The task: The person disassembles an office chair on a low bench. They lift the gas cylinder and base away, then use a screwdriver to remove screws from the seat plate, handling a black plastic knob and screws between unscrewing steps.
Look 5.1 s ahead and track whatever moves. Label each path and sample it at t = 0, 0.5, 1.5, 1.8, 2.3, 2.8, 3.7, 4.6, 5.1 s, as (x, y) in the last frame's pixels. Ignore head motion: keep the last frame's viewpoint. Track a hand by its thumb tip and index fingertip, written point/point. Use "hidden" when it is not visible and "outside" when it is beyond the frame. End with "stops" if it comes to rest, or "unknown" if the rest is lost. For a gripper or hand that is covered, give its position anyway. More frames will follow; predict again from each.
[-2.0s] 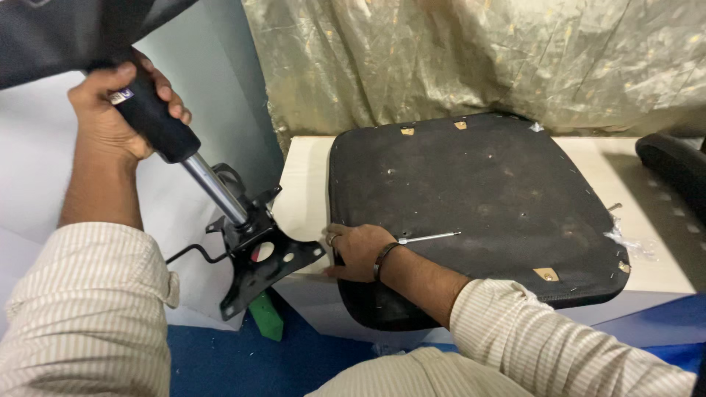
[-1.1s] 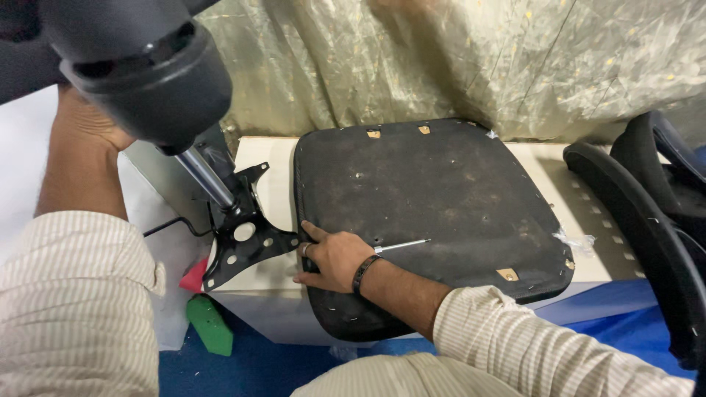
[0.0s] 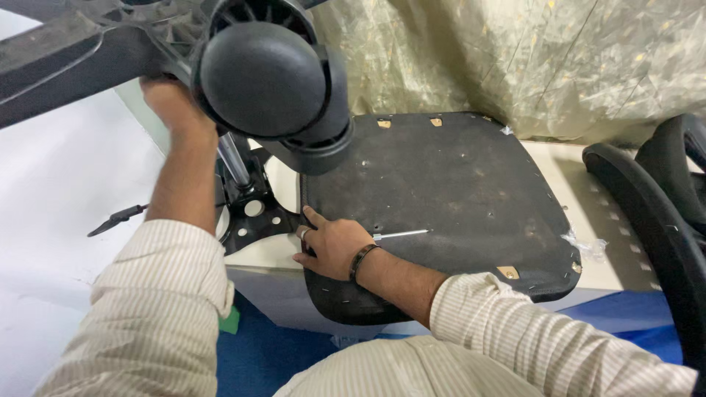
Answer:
chair base with gas cylinder and mounting plate: (221, 135) (226, 116) (224, 98) (245, 123) stops
black-handled screwdriver: (377, 237) (377, 237) (403, 241) (433, 223) (421, 190) (411, 207) (428, 212) (431, 211) (440, 216)
left hand: (149, 65)/(163, 48) (155, 63)/(174, 54) (251, 103)/(196, 100) (339, 196)/(333, 180) (417, 247)/(416, 238) (410, 253)/(409, 246) (424, 232)/(417, 218) (434, 228)/(434, 204) (444, 230)/(443, 210)
right hand: (297, 258)/(304, 238) (304, 301)/(298, 230) (338, 256)/(326, 223) (402, 196)/(401, 178) (426, 162)/(427, 140) (416, 194)/(418, 166) (430, 206)/(426, 184) (439, 197)/(440, 170) (459, 198)/(453, 183)

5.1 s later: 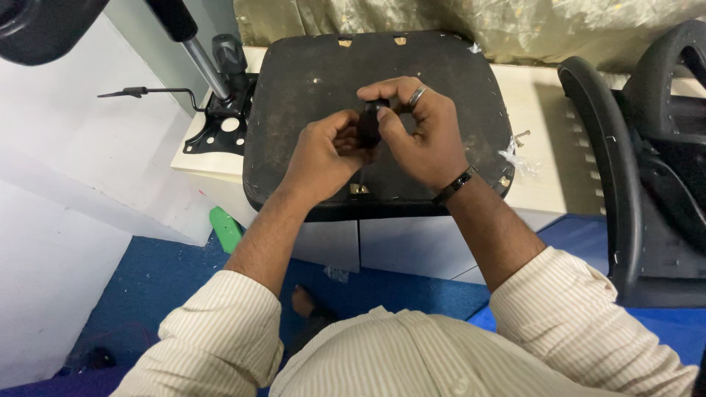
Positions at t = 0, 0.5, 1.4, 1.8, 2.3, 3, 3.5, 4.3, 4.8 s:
black-handled screwdriver: (367, 135) (366, 128) (365, 132) (372, 131) (366, 139) (362, 132) (345, 134) (371, 135) (360, 135)
left hand: (376, 152)/(377, 131) (376, 149)/(370, 126) (374, 151)/(372, 128) (370, 157)/(373, 118) (373, 162)/(368, 132) (370, 151)/(365, 100) (363, 134)/(358, 112) (373, 158)/(368, 134) (376, 151)/(370, 135)
right hand: (375, 110)/(365, 90) (361, 119)/(360, 96) (360, 112)/(364, 92) (369, 112)/(373, 87) (358, 119)/(359, 91) (372, 97)/(360, 88) (340, 132)/(345, 100) (390, 105)/(361, 97) (367, 97)/(357, 85)

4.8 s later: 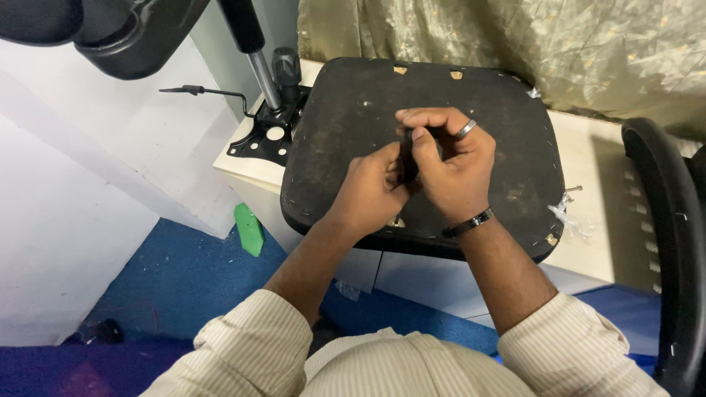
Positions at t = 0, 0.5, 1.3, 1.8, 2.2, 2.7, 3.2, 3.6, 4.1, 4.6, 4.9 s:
black-handled screwdriver: (407, 165) (410, 165) (411, 163) (410, 169) (414, 166) (412, 167) (415, 166) (421, 170) (413, 167) (416, 169) (407, 169)
left hand: (420, 182)/(416, 165) (420, 191)/(401, 181) (407, 182)/(410, 162) (421, 190)/(414, 165) (418, 185)/(417, 158) (416, 180)/(404, 161) (417, 185)/(409, 175) (421, 191)/(412, 167) (418, 190)/(415, 172) (422, 193)/(406, 174) (419, 192)/(408, 177)
right hand: (420, 130)/(413, 118) (422, 127)/(422, 107) (402, 136)/(427, 115) (409, 135)/(413, 117) (423, 135)/(423, 119) (411, 147)/(419, 127) (425, 134)/(429, 120) (421, 139)/(429, 129) (421, 140)/(422, 122) (413, 144)/(418, 122) (409, 145)/(412, 122)

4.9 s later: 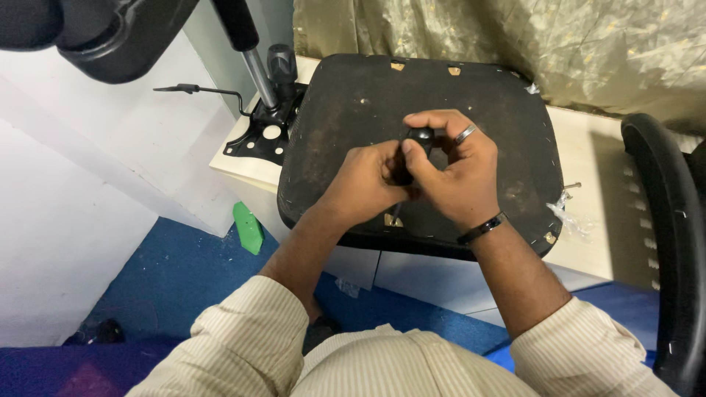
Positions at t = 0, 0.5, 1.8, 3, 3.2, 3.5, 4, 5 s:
left hand: (417, 190)/(406, 176) (418, 183)/(402, 170) (415, 195)/(400, 184) (415, 188)/(396, 172) (416, 190)/(407, 175) (415, 184)/(413, 167) (417, 183)/(408, 169) (417, 181)/(396, 159)
right hand: (407, 143)/(409, 120) (401, 149)/(400, 117) (422, 137)/(419, 122) (412, 147)/(409, 130) (412, 145)/(409, 128) (408, 148)/(405, 125) (414, 142)/(413, 123) (402, 146)/(398, 123)

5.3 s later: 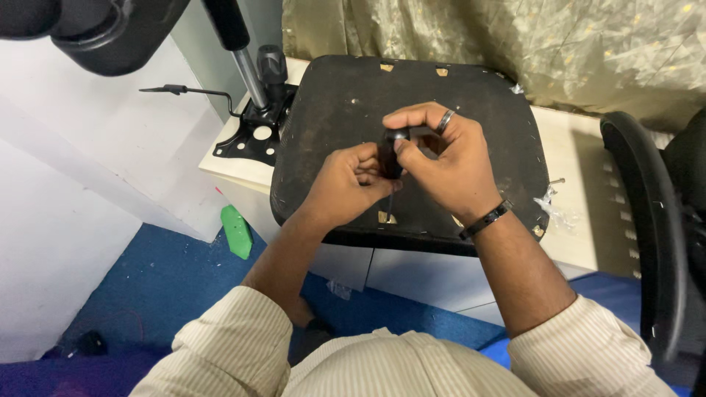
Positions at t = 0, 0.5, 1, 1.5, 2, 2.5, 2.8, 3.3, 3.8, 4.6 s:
black-handled screwdriver: (392, 165) (394, 164) (396, 160) (406, 160) (398, 161) (397, 162) (398, 162) (398, 158) (394, 161) (391, 159)
left hand: (400, 187)/(402, 167) (407, 186)/(395, 150) (398, 181)/(405, 164) (409, 179)/(408, 169) (411, 180)/(397, 165) (407, 181)/(406, 163) (405, 181)/(394, 171) (404, 183)/(404, 167) (404, 183)/(404, 168) (406, 174)/(389, 162)
right hand: (395, 145)/(389, 125) (390, 146)/(385, 125) (399, 138)/(395, 119) (406, 140)/(410, 117) (400, 142)/(400, 121) (398, 141)/(394, 111) (397, 143)/(396, 119) (411, 138)/(404, 118) (399, 142)/(401, 122) (388, 152)/(398, 120)

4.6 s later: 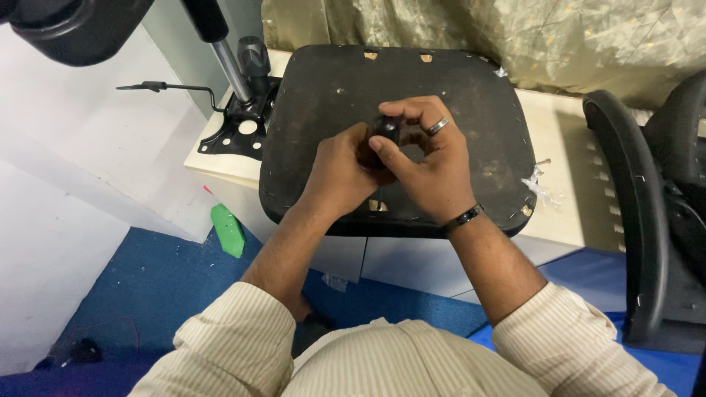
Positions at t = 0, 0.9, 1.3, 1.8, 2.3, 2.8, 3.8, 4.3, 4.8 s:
left hand: (395, 167)/(378, 155) (394, 171)/(386, 163) (397, 170)/(383, 165) (396, 175)/(383, 167) (393, 172)/(384, 154) (390, 175)/(394, 162) (388, 172)/(381, 170) (383, 175)/(378, 165) (379, 182)/(377, 175)
right hand: (377, 144)/(385, 112) (391, 125)/(402, 117) (397, 127)/(396, 113) (397, 126)/(398, 111) (385, 129)/(388, 117) (378, 135)/(388, 117) (375, 146)/(376, 119) (378, 149)/(378, 124) (386, 143)/(385, 117)

